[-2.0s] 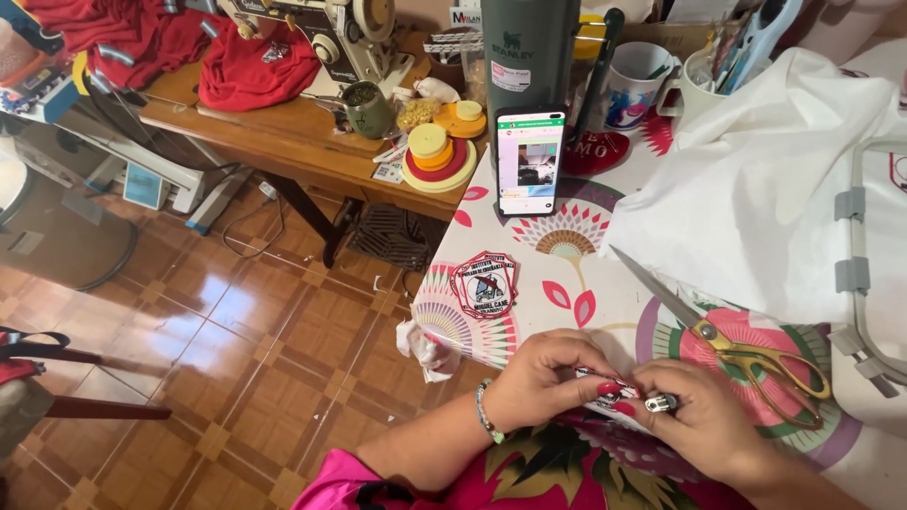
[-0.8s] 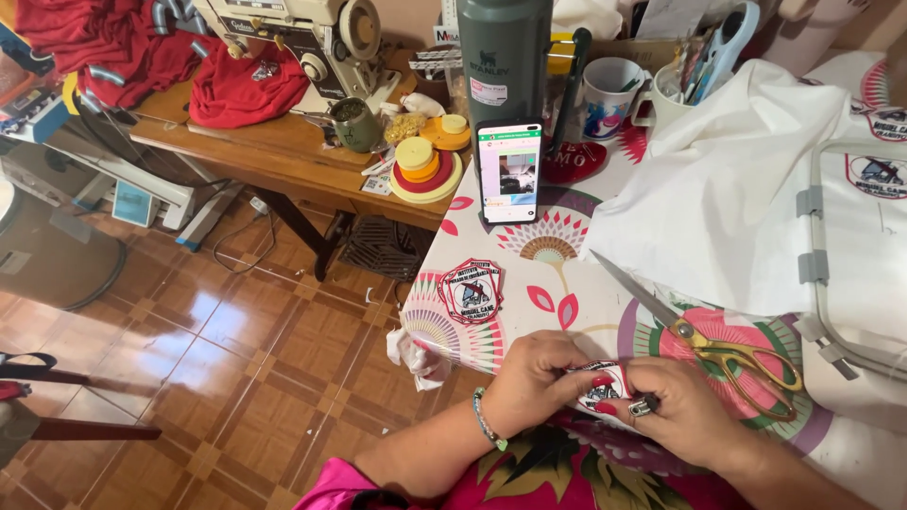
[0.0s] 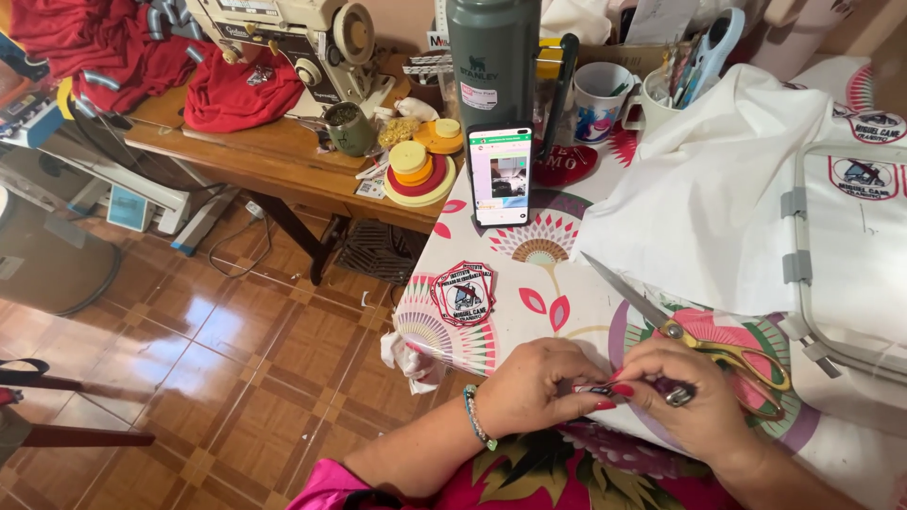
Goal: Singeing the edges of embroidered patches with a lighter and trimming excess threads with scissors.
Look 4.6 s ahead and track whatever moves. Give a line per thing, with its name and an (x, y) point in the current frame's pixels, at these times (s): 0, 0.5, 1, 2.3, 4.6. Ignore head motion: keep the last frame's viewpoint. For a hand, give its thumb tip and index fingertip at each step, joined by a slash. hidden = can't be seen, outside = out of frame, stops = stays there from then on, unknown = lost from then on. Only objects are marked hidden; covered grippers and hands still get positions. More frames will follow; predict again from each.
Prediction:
purple lighter: (677, 394) (686, 397) (686, 382) (612, 318) (675, 477)
red-bordered embroidered patch: (595, 390) (608, 398) (608, 391) (542, 332) (542, 332)
left hand: (605, 401)/(607, 385) (605, 390)/(600, 389) (604, 387)/(591, 395) (476, 303)/(448, 261) (475, 308)/(454, 269)
right hand: (619, 387)/(620, 381) (624, 390)/(626, 382) (623, 369)/(625, 368) (581, 328)/(576, 288) (609, 442)/(599, 428)

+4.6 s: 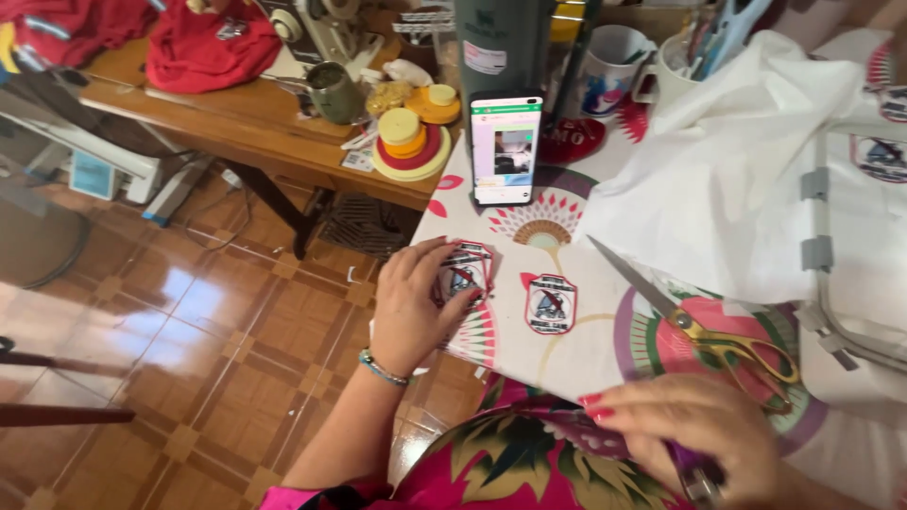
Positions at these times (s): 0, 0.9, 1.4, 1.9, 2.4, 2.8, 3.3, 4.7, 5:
purple lighter: (696, 472) (669, 305) (662, 307) (605, 339) (602, 335) (611, 332) (618, 325) (641, 310) (650, 304)
red-bordered embroidered patch: (462, 273) (593, 290) (594, 295) (588, 286) (593, 291) (596, 295) (598, 299) (600, 309) (597, 312)
left hand: (478, 290)/(455, 248) (598, 301)/(609, 263) (579, 285)/(612, 247) (556, 280)/(573, 223) (558, 287)/(574, 228) (564, 291)/(579, 233) (564, 292)/(581, 237) (568, 300)/(591, 251) (566, 302)/(592, 256)
right hand: (624, 433)/(615, 420) (611, 294)/(614, 301) (612, 298)/(618, 312) (608, 305)/(595, 322) (609, 307)/(595, 321) (620, 302)/(601, 314) (631, 296)/(611, 309) (660, 280)/(635, 287) (674, 278)/(642, 281)

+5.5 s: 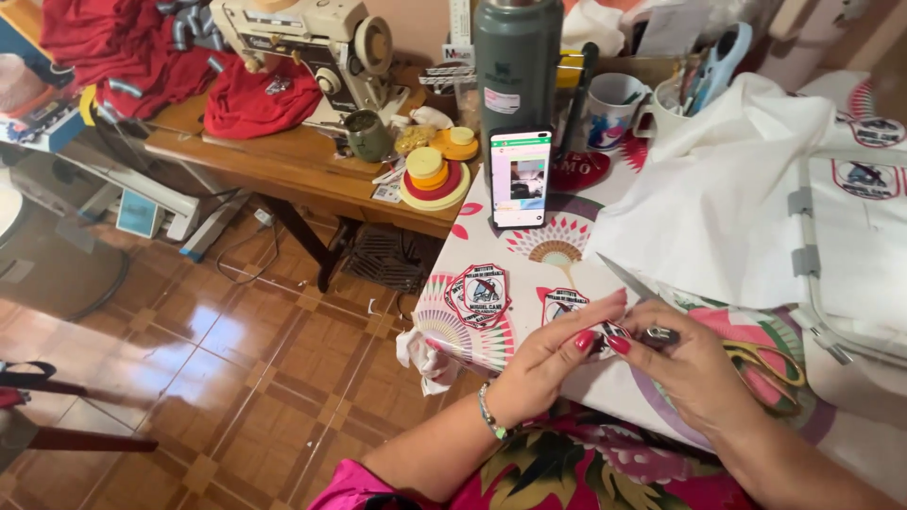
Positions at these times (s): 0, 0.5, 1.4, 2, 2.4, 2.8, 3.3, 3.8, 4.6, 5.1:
purple lighter: (658, 336) (639, 329) (598, 325) (603, 324) (605, 323) (618, 313) (626, 332) (603, 335) (610, 330) (607, 327)
red-bordered embroidered patch: (601, 339) (584, 325) (563, 295) (563, 298) (563, 299) (564, 305) (573, 300) (575, 297) (571, 303) (571, 307)
left hand: (590, 338)/(620, 306) (567, 319)/(590, 278) (548, 292)/(565, 254) (545, 291)/(563, 257) (545, 292)/(563, 257) (553, 293)/(575, 261) (566, 286)/(590, 261) (565, 284)/(590, 257) (563, 289)/(590, 263) (569, 295)/(592, 264)
right hand: (620, 345)/(618, 328) (617, 326)/(610, 323) (613, 318)/(597, 311) (614, 313)/(600, 306) (618, 313)/(604, 307) (626, 297)/(608, 290) (625, 291)/(605, 309) (609, 314)/(591, 313) (616, 307)/(601, 306) (614, 303)/(595, 308)

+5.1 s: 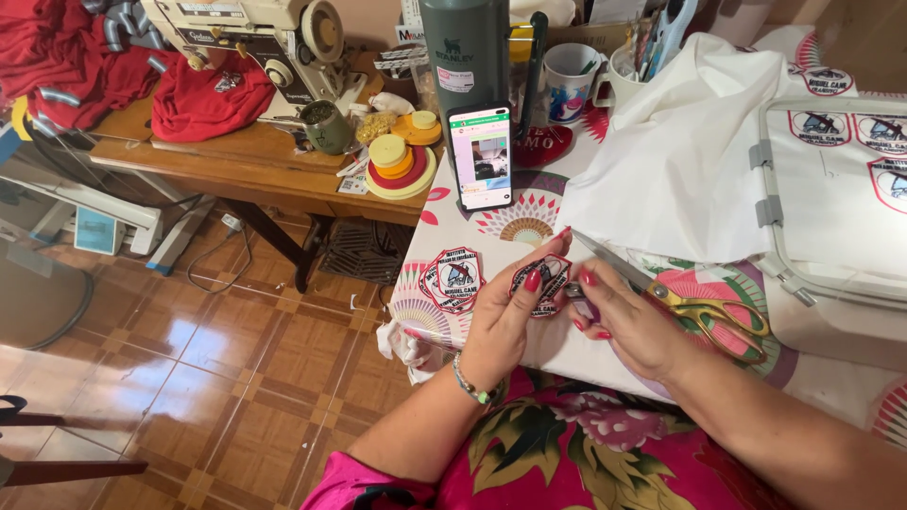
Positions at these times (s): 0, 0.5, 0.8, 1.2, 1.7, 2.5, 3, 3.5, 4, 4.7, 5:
purple lighter: (580, 300) (586, 313) (581, 311) (579, 307) (581, 304) (612, 300) (577, 316) (576, 314) (583, 307) hidden hidden
red-bordered embroidered patch: (540, 285) (540, 283) (543, 282) (544, 285) (544, 285) (554, 292) (537, 272) (538, 275) (535, 280) (547, 342) (560, 350)
left hand: (536, 273)/(557, 240) (533, 272)/(555, 238) (537, 273)/(558, 240) (536, 275)/(560, 243) (536, 275)/(560, 243) (545, 294)/(573, 271) (532, 259)/(558, 262) (532, 267)/(558, 251) (526, 272)/(554, 260) (528, 358)/(560, 328) (548, 353)/(568, 344)
right hand: (584, 276)/(566, 283) (579, 281)/(573, 294) (577, 285)/(566, 294) (583, 286)/(569, 288) (587, 282)/(571, 281) (592, 299)/(586, 308) (575, 289)/(561, 296) (577, 293)/(560, 290) (591, 281)/(574, 287) (632, 386)/(628, 389) (644, 381)/(637, 390)

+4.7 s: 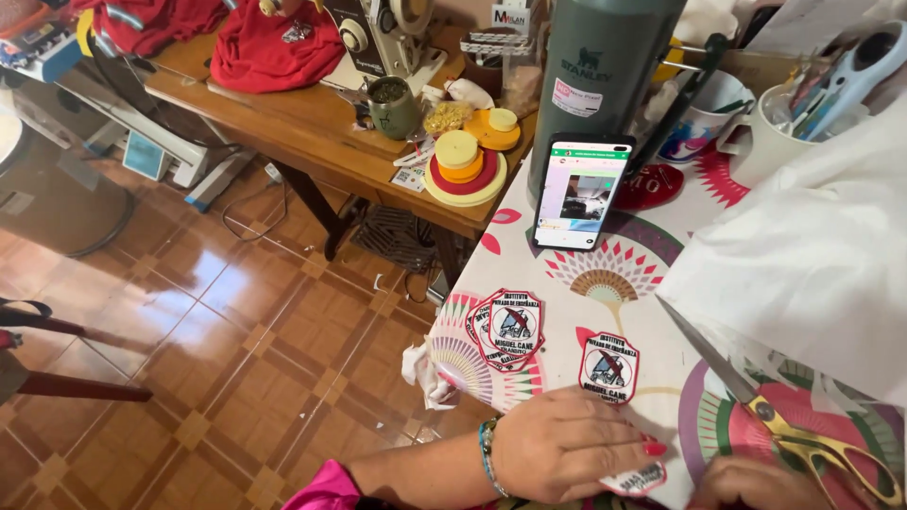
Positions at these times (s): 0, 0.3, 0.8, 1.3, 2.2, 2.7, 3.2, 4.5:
purple lighter: hidden hidden hidden hidden outside (761, 509) outside (767, 430)
red-bordered embroidered patch: (633, 475) (641, 480) (653, 488) (665, 481) (674, 496) (669, 474) (675, 477) (688, 406)
left hand: (605, 492)/(652, 457) (627, 483)/(653, 474) (609, 468)/(645, 454) (625, 460)/(636, 443) (637, 471)/(643, 454) (641, 469)/(643, 450) (644, 470)/(646, 447) (683, 394)/(717, 389)
right hand: outside (713, 507)/(698, 509) outside/(702, 492) outside/(716, 494) outside/(703, 497) (714, 490)/(689, 471) (712, 491)/(689, 480) (689, 423)/(693, 415)

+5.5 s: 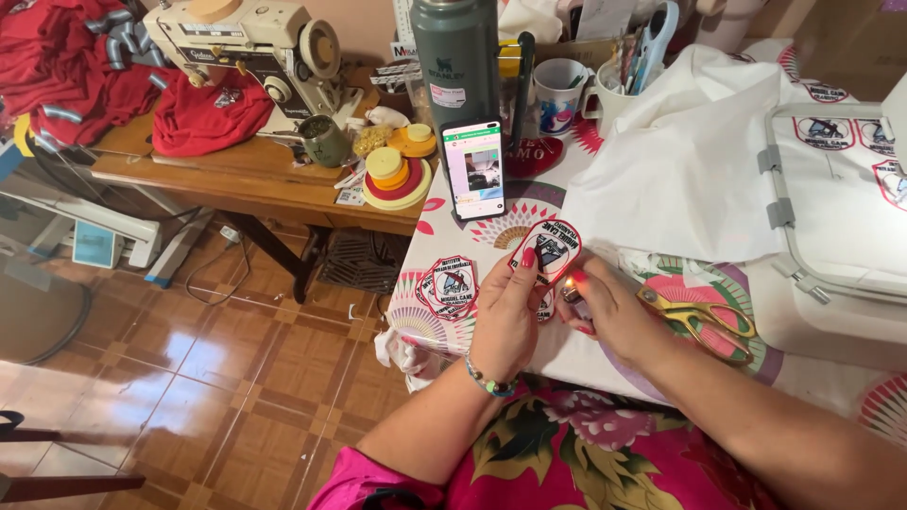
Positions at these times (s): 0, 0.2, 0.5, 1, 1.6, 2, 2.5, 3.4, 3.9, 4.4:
purple lighter: (577, 302) (569, 299) (565, 294) (568, 294) (576, 286) (584, 281) (606, 263) (580, 300) (592, 293) (603, 263)
red-bordered embroidered patch: (547, 252) (548, 252) (547, 252) (545, 257) (543, 258) (543, 261) (560, 273) (549, 263) (550, 268) (554, 276)
left hand: (527, 255)/(544, 258) (533, 256)/(553, 259) (533, 259)/(553, 259) (530, 259)/(553, 259) (526, 259)/(549, 256) (525, 260)/(547, 255) (549, 276)/(563, 258) (534, 259)/(552, 264) (530, 262)/(547, 266) (540, 266)/(554, 264)
right hand: (571, 267)/(560, 281) (564, 266)/(550, 275) (562, 268)/(550, 271) (574, 264)/(561, 273) (581, 256)/(566, 266) (594, 254)/(579, 265) (581, 266)/(584, 263) (586, 277)/(569, 274) (596, 272)/(576, 268) (586, 274)/(581, 255)

